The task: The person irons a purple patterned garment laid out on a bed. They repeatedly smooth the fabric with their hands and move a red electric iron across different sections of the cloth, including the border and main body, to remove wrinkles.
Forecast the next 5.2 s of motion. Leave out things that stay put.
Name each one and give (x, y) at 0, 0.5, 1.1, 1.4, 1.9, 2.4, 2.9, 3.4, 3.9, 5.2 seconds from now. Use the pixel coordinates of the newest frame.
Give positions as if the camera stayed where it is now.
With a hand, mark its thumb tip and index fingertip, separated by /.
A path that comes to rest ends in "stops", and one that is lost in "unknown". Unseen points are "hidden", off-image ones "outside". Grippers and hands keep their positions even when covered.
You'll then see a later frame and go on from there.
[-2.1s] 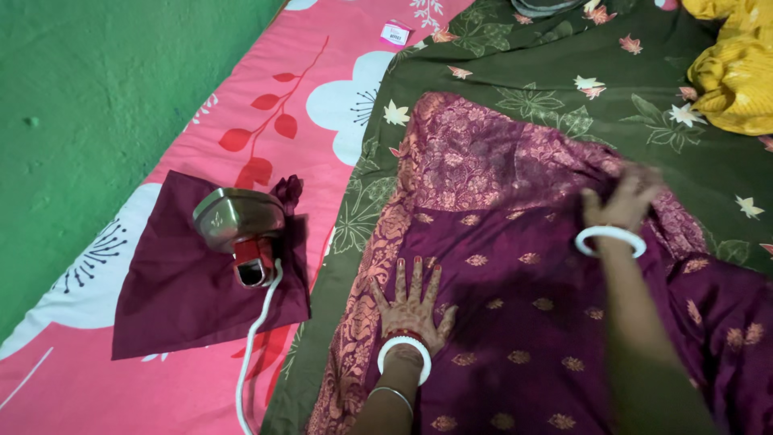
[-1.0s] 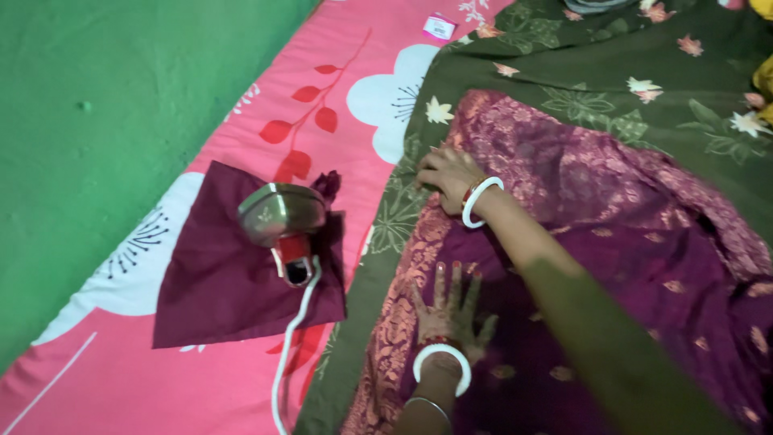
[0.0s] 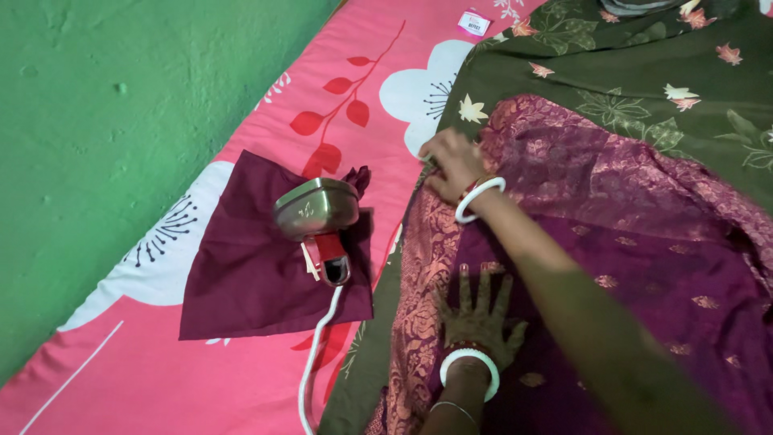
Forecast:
purple patterned saree: (592, 284) (583, 298) (593, 303) (602, 323) (626, 389) (631, 396) (673, 415) (636, 367) (609, 349) (597, 331)
left hand: (522, 325)/(505, 276) (522, 325)/(504, 280) (519, 326)/(502, 278) (514, 324)/(498, 278) (422, 378)/(373, 328) (397, 393)/(364, 346) (551, 374)/(537, 329) (548, 384)/(532, 331) (594, 372)/(577, 315) (467, 348)/(449, 298)
right hand: (434, 177)/(427, 155) (571, 269)/(578, 235) (694, 309)/(719, 280) (609, 367)/(633, 333) outside outside (592, 405)/(626, 365) (759, 410)/outside (724, 330)/(752, 307) (568, 299)/(584, 295)

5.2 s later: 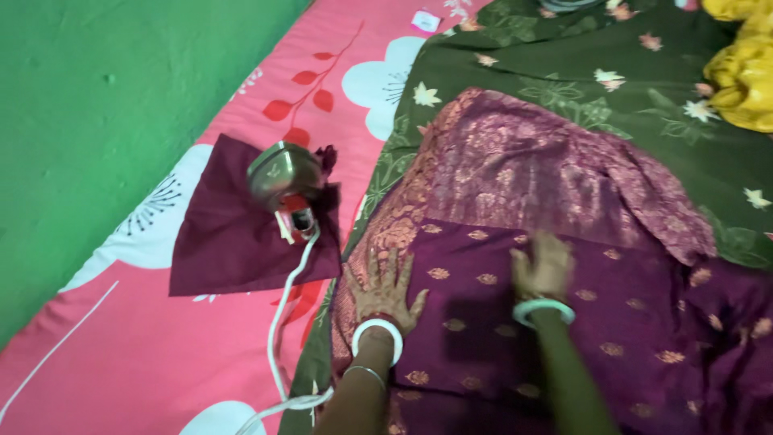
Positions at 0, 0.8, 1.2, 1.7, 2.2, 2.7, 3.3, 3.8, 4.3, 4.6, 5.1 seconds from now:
red electric iron: (287, 187) (287, 187) (287, 187) (287, 187) (315, 204) (511, 326) (476, 315) (450, 257) (422, 225) (419, 231) (402, 242)
purple patterned saree: (537, 272) (510, 255) (504, 251) (502, 256) (513, 316) (568, 295) (542, 265) (539, 266) (529, 260) (529, 265) (537, 274)
left hand: (426, 294)/(409, 253) (429, 297)/(412, 258) (429, 297)/(411, 258) (422, 334)/(416, 306) (380, 361)/(386, 341) (440, 268)/(443, 246) (388, 275)/(377, 237) (371, 267)/(371, 235) (358, 278)/(364, 247) (356, 266)/(359, 245) (329, 253)/(332, 243)
right hand: (517, 251)/(532, 248) (408, 192)/(402, 190) (362, 185)/(359, 158) (315, 257)/(323, 224) (328, 245)/(327, 214) (521, 314)/(522, 291) (494, 276)/(486, 294) (458, 207)/(453, 233) (438, 185)/(430, 198) (433, 185)/(425, 211) (412, 196)/(407, 217)

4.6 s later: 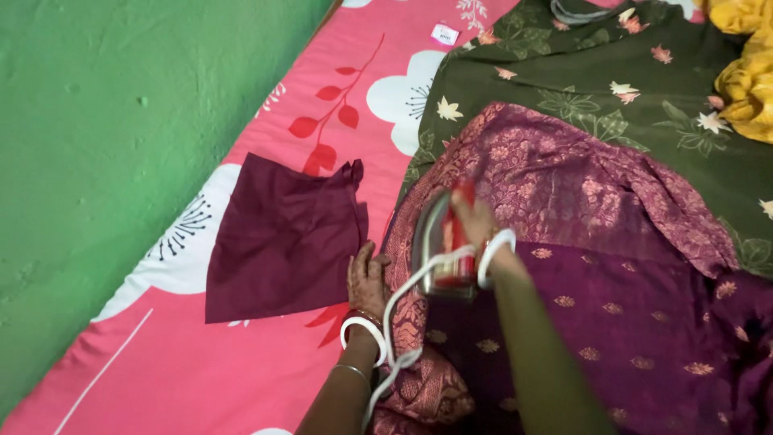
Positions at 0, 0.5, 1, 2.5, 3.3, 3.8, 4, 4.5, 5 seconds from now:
red electric iron: (447, 242) (431, 254) (416, 358) (623, 365) (657, 393) (663, 296) (677, 395) (686, 285) (598, 378)
purple patterned saree: (562, 278) (571, 288) (571, 288) (615, 302) (630, 314) (609, 303) (619, 307) (614, 300) (636, 300)
left hand: (379, 276)/(383, 255) (355, 264)/(357, 253) (342, 232)/(356, 232) (553, 294)/(530, 245) (550, 328)/(523, 247) (549, 330)/(522, 248) (541, 327)/(516, 248) (551, 332)/(527, 248) (540, 295)/(530, 236)
right hand: (460, 195)/(450, 221) (441, 207)/(435, 228) (412, 322)/(408, 319) (634, 328)/(620, 341) (665, 355)/(656, 369) (693, 249)/(683, 268) (700, 360)/(691, 367) (723, 235)/(706, 249) (596, 340)/(585, 349)

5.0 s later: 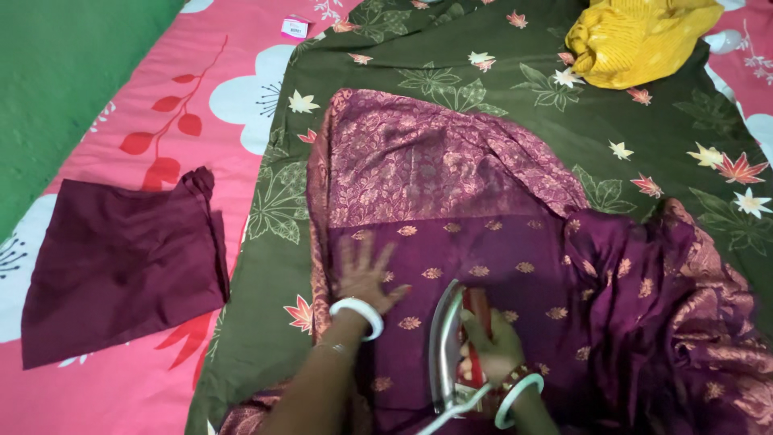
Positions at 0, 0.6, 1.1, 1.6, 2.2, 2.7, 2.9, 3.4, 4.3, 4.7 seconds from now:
red electric iron: (463, 347) (440, 218) (414, 310) (399, 228) (362, 230) (357, 293) (349, 394) (320, 225) (413, 361) (484, 295)
purple patterned saree: (489, 266) (451, 264) (451, 258) (460, 253) (451, 244) (450, 267) (443, 277) (432, 262) (448, 270) (447, 261)
left hand: (414, 278)/(394, 223) (343, 271)/(320, 235) (313, 269)/(293, 235) (310, 270)/(292, 236) (301, 270)/(291, 238) (299, 350)/(305, 280) (236, 411)/(263, 310) (255, 338)/(245, 274) (318, 263)/(304, 239) (425, 273)/(404, 235)
right hand: (464, 310)/(461, 320) (437, 173)/(440, 191) (414, 272)/(416, 295) (396, 180)/(404, 194) (353, 181)/(354, 204) (344, 252)/(347, 250) (350, 352)/(347, 373) (310, 176)/(314, 197) (426, 321)/(408, 334) (492, 254)/(487, 270)

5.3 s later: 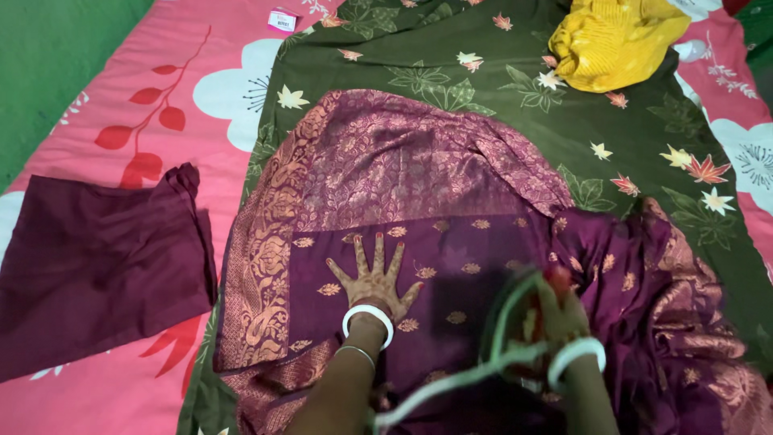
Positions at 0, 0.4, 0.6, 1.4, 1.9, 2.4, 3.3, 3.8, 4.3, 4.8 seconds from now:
red electric iron: (528, 329) (508, 266) (467, 252) (391, 233) (312, 237) (263, 366) (136, 244) (111, 218) stops
purple patterned saree: (453, 266) (445, 262) (437, 263) (442, 255) (432, 254) (442, 278) (442, 278) (442, 277) (454, 267) (472, 289)
left hand: (419, 284)/(400, 243) (355, 264)/(333, 227) (353, 263)/(333, 226) (268, 263)/(267, 229) (254, 249)/(241, 218) (162, 226)/(190, 194) (326, 315)/(307, 251) (392, 378)/(374, 313) (284, 279)/(235, 260) (268, 258)/(256, 261)
right hand: (543, 288)/(548, 305) (525, 221)/(517, 236) (475, 212)/(468, 232) (394, 187)/(392, 212) (306, 188)/(308, 208) (244, 340)/(253, 334) (145, 307)/(155, 271) (475, 299)/(507, 261) (525, 277)/(535, 258) (544, 302)/(545, 292)

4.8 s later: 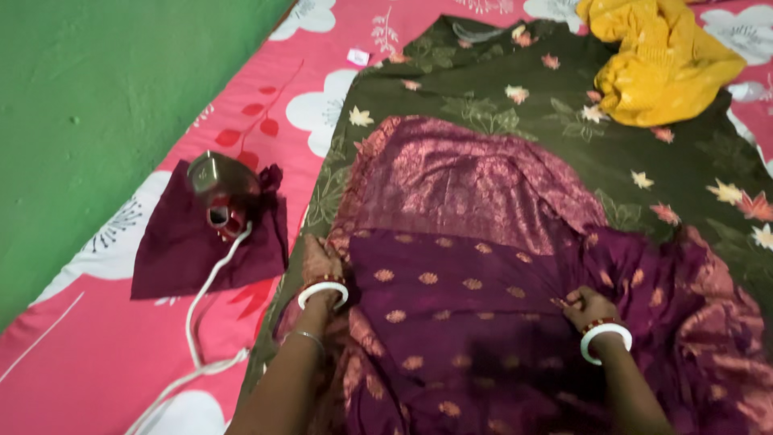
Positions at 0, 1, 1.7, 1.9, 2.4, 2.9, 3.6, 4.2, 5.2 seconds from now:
purple patterned saree: (495, 284) (513, 316) (512, 314) (512, 316) (494, 290) (484, 266) (455, 257) (476, 278) (492, 322)
left hand: (328, 236)/(318, 239) (370, 284)/(349, 274) (315, 277)/(312, 268) (410, 294)/(415, 265) (403, 287)/(392, 249) (406, 295)/(404, 264) (407, 297)/(402, 264) (408, 291)/(402, 252) (315, 341)/(336, 327)
right hand: (567, 310)/(570, 301) (444, 296)/(461, 263) (545, 317)/(570, 298) (508, 305)/(537, 285) (469, 228)/(476, 216) (414, 182)/(409, 177) (383, 227)/(390, 195) (518, 252)/(542, 236) (557, 392)/(548, 383)

